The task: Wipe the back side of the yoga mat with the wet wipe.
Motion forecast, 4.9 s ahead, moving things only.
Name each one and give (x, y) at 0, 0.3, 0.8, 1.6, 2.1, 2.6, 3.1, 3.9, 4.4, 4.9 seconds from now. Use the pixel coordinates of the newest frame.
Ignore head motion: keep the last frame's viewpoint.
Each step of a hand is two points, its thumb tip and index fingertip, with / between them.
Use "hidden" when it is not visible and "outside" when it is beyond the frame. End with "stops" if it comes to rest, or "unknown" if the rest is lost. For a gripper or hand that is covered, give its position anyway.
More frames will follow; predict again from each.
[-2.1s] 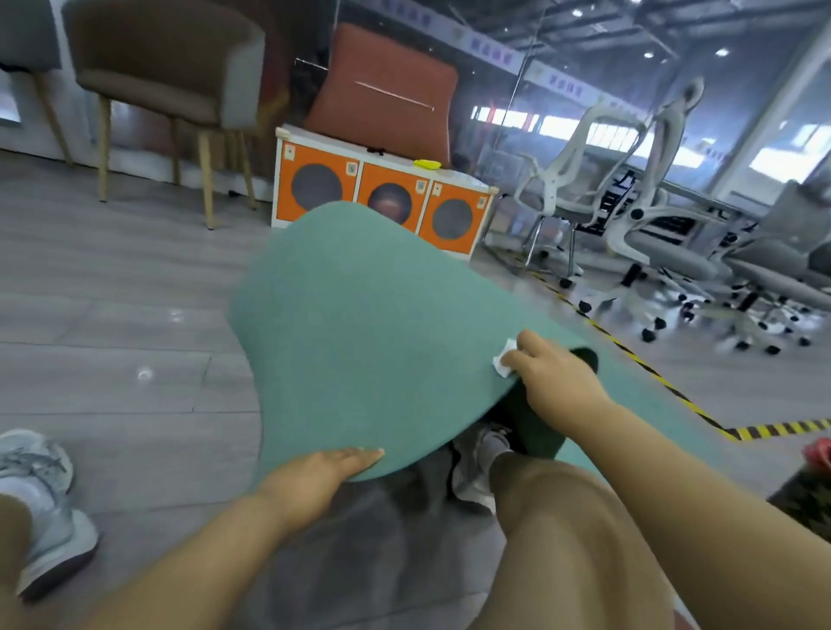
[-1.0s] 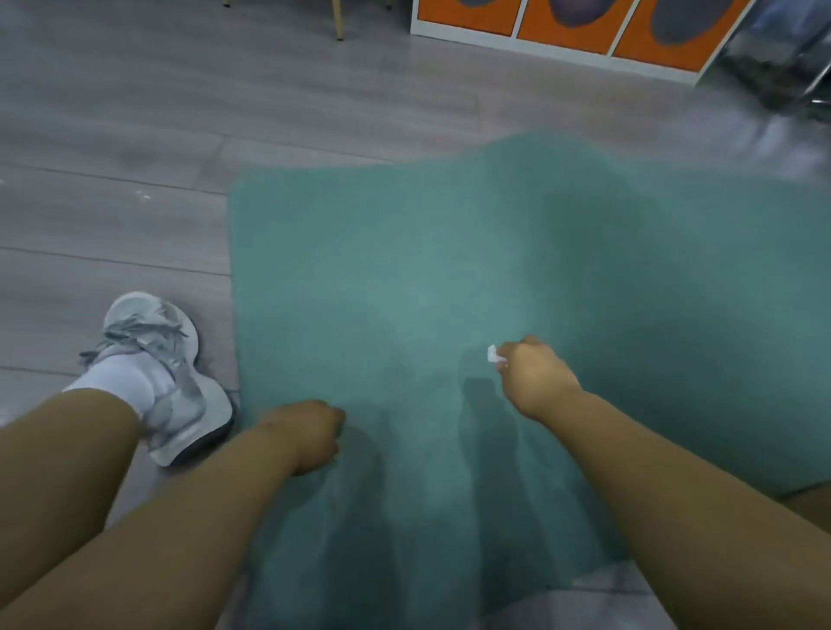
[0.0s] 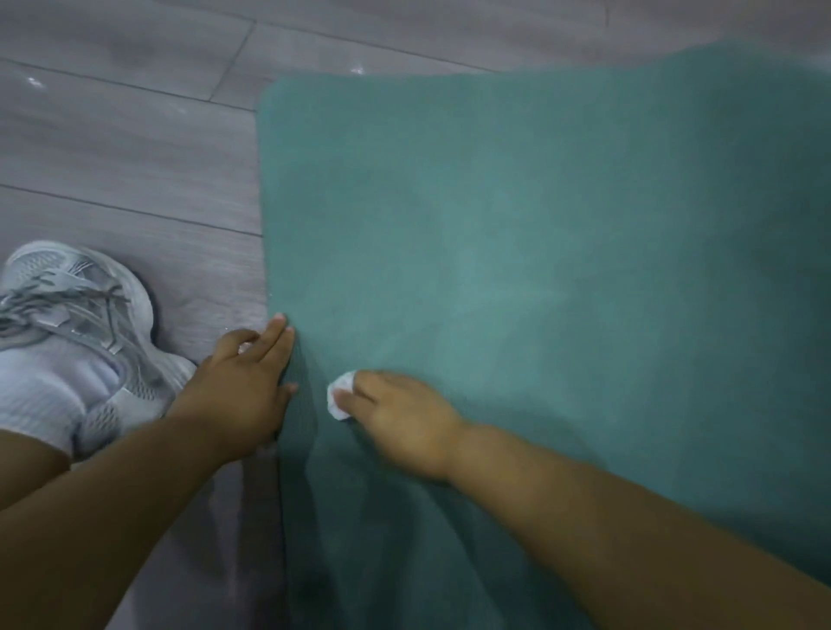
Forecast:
crumpled white wet wipe: (340, 395) (564, 282) (353, 359) (463, 324) (519, 363) (520, 412) (403, 536) (609, 525) (585, 579) outside
left hand: (298, 386)/(274, 352) (269, 327)/(273, 279) (276, 306)/(285, 261) (294, 316)/(296, 271) (303, 369)/(302, 315) (286, 472)/(306, 415) (298, 509)/(308, 441) (312, 513)/(313, 435) (319, 542)/(322, 467) (331, 629)/(342, 522)
right hand: (357, 406)/(346, 406) (569, 305)/(555, 281) (381, 371)/(361, 362) (450, 352)/(445, 335) (515, 393)/(505, 365) (527, 442)/(511, 403) (440, 580)/(409, 543) (614, 565)/(593, 518) (583, 616)/(555, 562) outside

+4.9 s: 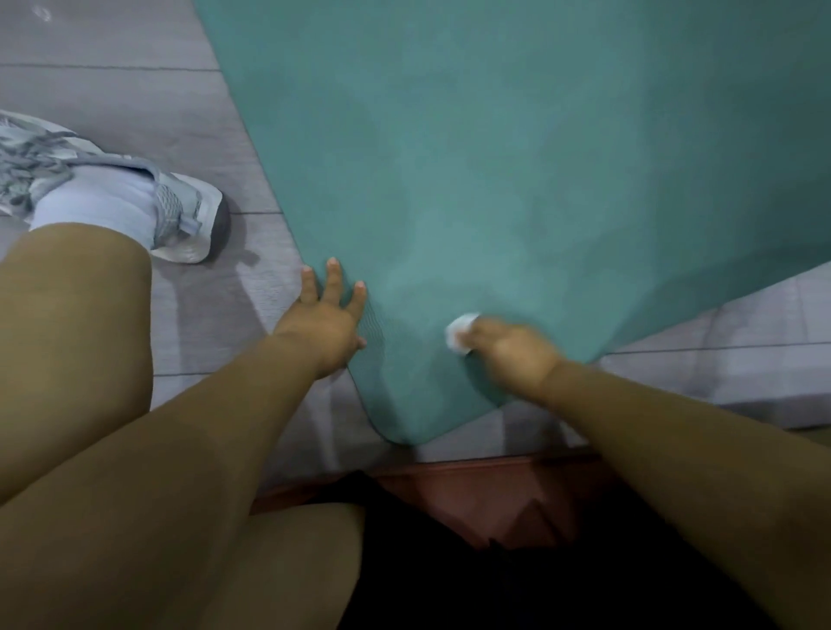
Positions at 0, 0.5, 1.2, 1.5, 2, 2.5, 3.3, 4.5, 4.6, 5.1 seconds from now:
green yoga mat: (519, 162) (519, 162) (519, 162) (519, 162) (519, 162) (519, 162) (560, 113) outside outside outside
crumpled white wet wipe: (460, 333) (424, 397) (530, 357) (474, 386) (490, 347) (494, 347) hidden hidden hidden hidden
left hand: (366, 333)/(356, 275) (370, 347)/(368, 279) (372, 358)/(371, 285) (366, 381)/(373, 289) (358, 343)/(376, 301) (366, 331)/(391, 308) (356, 322)/(363, 315) unknown
right hand: (460, 352)/(441, 344) (426, 411)/(415, 404) (538, 360)/(532, 363) (487, 394)/(475, 394) (515, 378)/(488, 346) (489, 363)/(500, 355) (540, 389)/(516, 347) unknown

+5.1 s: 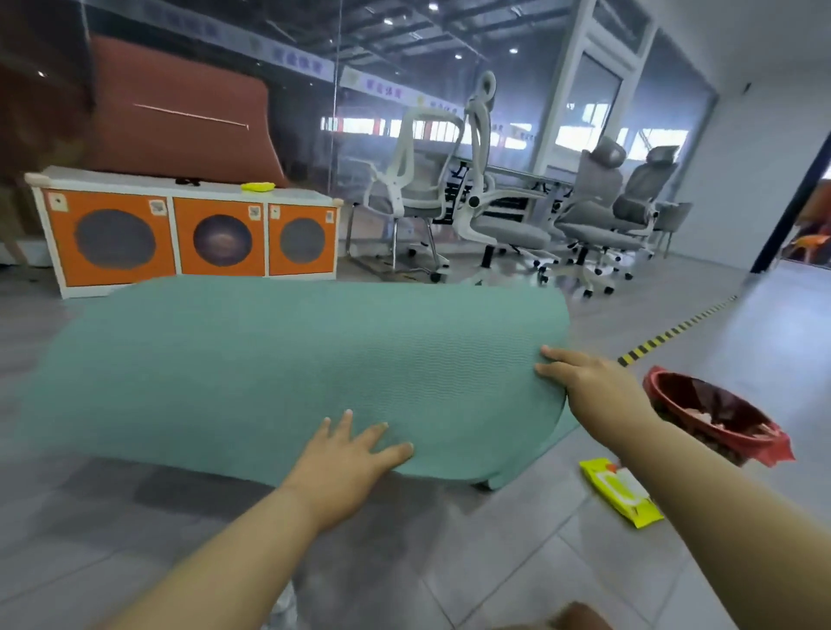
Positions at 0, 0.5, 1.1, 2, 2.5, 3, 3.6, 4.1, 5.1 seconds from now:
green yoga mat: (318, 370) (406, 412) (414, 423) (422, 432) (414, 418) (357, 434) (368, 433) (382, 471) (383, 459)
left hand: (362, 456)/(410, 436) (441, 532)/(460, 514) (308, 505)/(312, 496) (286, 514)/(299, 451) (267, 463)/(286, 452) (60, 572)/(117, 545) outside outside/(163, 628) outside
right hand: (580, 404)/(543, 376) (543, 462)/(525, 450) (378, 503)/(392, 485) (455, 550)/(436, 512) (461, 505)/(442, 466) (349, 554)/(323, 517) (402, 564)/(389, 540) (350, 588)/(360, 556) outside

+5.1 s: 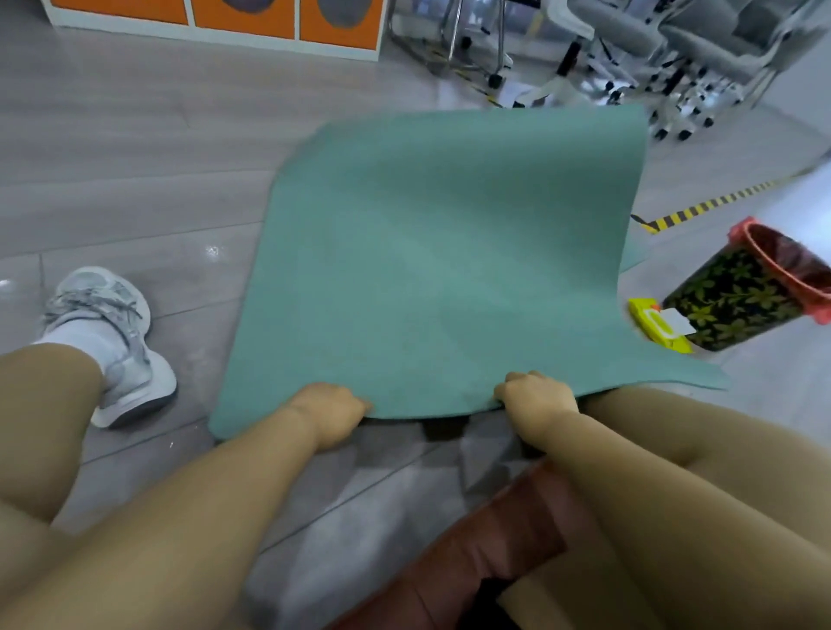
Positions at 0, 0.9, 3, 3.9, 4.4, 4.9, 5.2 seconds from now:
green yoga mat: (448, 266) (441, 316) stops
crumpled white wet wipe: hidden (470, 424) (381, 397) (386, 387) (368, 411) (325, 374) (386, 356)
left hand: (351, 409)/(360, 404) (321, 470)/(340, 433) (246, 413)/(256, 384) (273, 393)/(269, 373) (283, 395)/(272, 377) (270, 398)/(268, 383) (239, 403)/(241, 373)
right hand: (516, 398)/(500, 396) (459, 422)/(477, 419) (377, 410)/(379, 397) (384, 392)/(379, 393) (375, 417)/(367, 403) (333, 371)/(328, 377) (391, 355)/(380, 357)

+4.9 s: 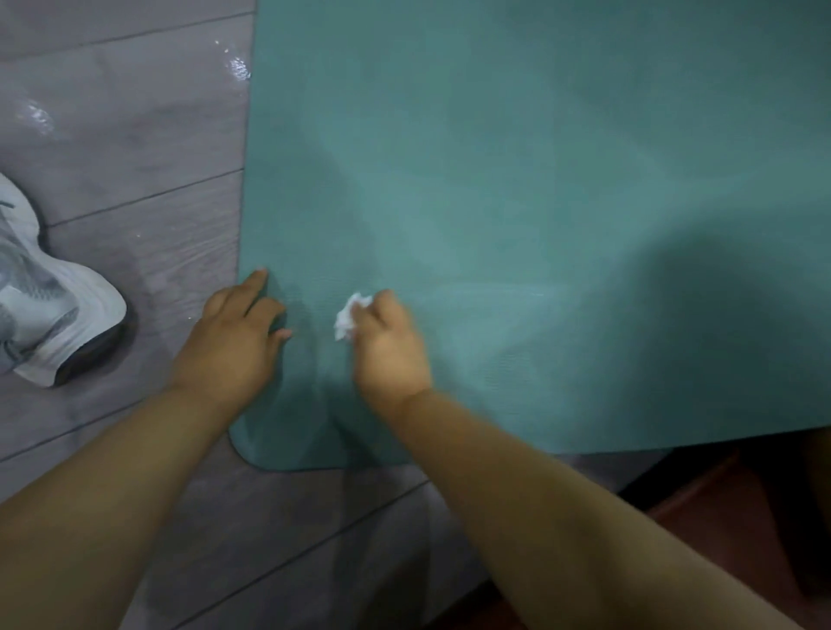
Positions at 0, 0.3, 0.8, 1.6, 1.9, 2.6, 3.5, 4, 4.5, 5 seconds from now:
crumpled white wet wipe: (351, 316) (447, 285) (259, 371) (291, 175) (266, 394) (287, 263) (385, 327) (472, 291) (488, 191) (552, 158)
left hand: (275, 341)/(270, 318) (231, 348)/(229, 303) (228, 324)/(233, 303) (211, 346)/(216, 303) (189, 346)/(209, 309) (223, 324)/(219, 300) (312, 307)/(292, 287) (319, 298)/(302, 276) (326, 273)/(299, 220) (327, 261)/(294, 244)
right hand: (362, 314)/(355, 318) (456, 285)/(438, 285) (266, 355)/(278, 366) (294, 181)/(293, 200) (272, 378)/(274, 381) (295, 250)/(313, 261) (396, 325)/(384, 313) (483, 300)/(470, 287) (503, 207)/(497, 182) (547, 175)/(541, 159)

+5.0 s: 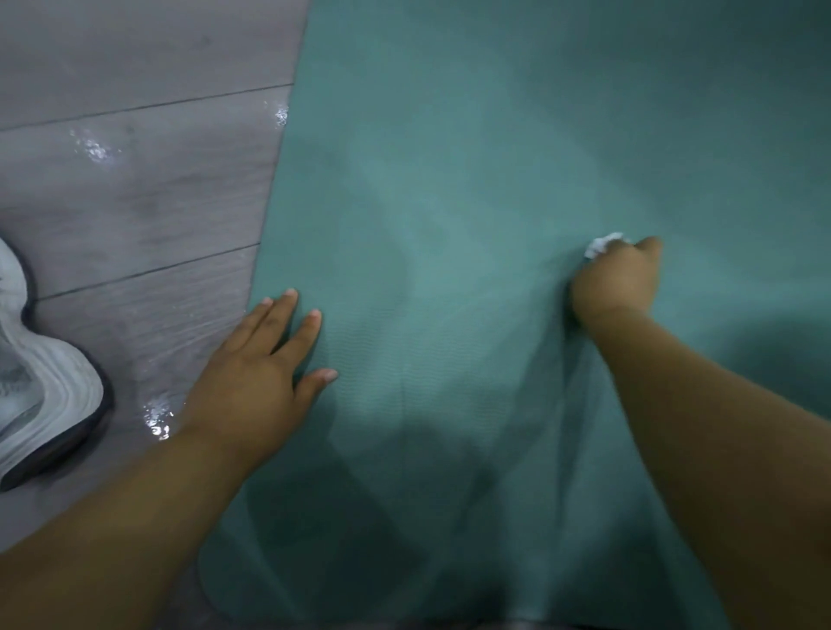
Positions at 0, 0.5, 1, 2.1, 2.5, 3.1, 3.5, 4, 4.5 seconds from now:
green yoga mat: (539, 279) (539, 279) (539, 279) (556, 247) (583, 245) (602, 217) (623, 173) (636, 76) outside
crumpled white wet wipe: (602, 246) (586, 228) (315, 330) (403, 365) (441, 509) (442, 598) (573, 612) hidden hidden
left hand: (339, 358)/(307, 326) (336, 359)/(310, 322) (286, 357)/(256, 346) (298, 345)/(245, 306) (286, 343)/(260, 304) (234, 342)/(241, 282) (233, 368)/(253, 321) (577, 473)/(543, 388) unknown
right hand: (596, 263)/(590, 245) (575, 231)/(577, 246) (321, 333)/(324, 340) (424, 387)/(415, 364) (428, 575)/(423, 489) outside/(452, 581) outside/(586, 618) unknown

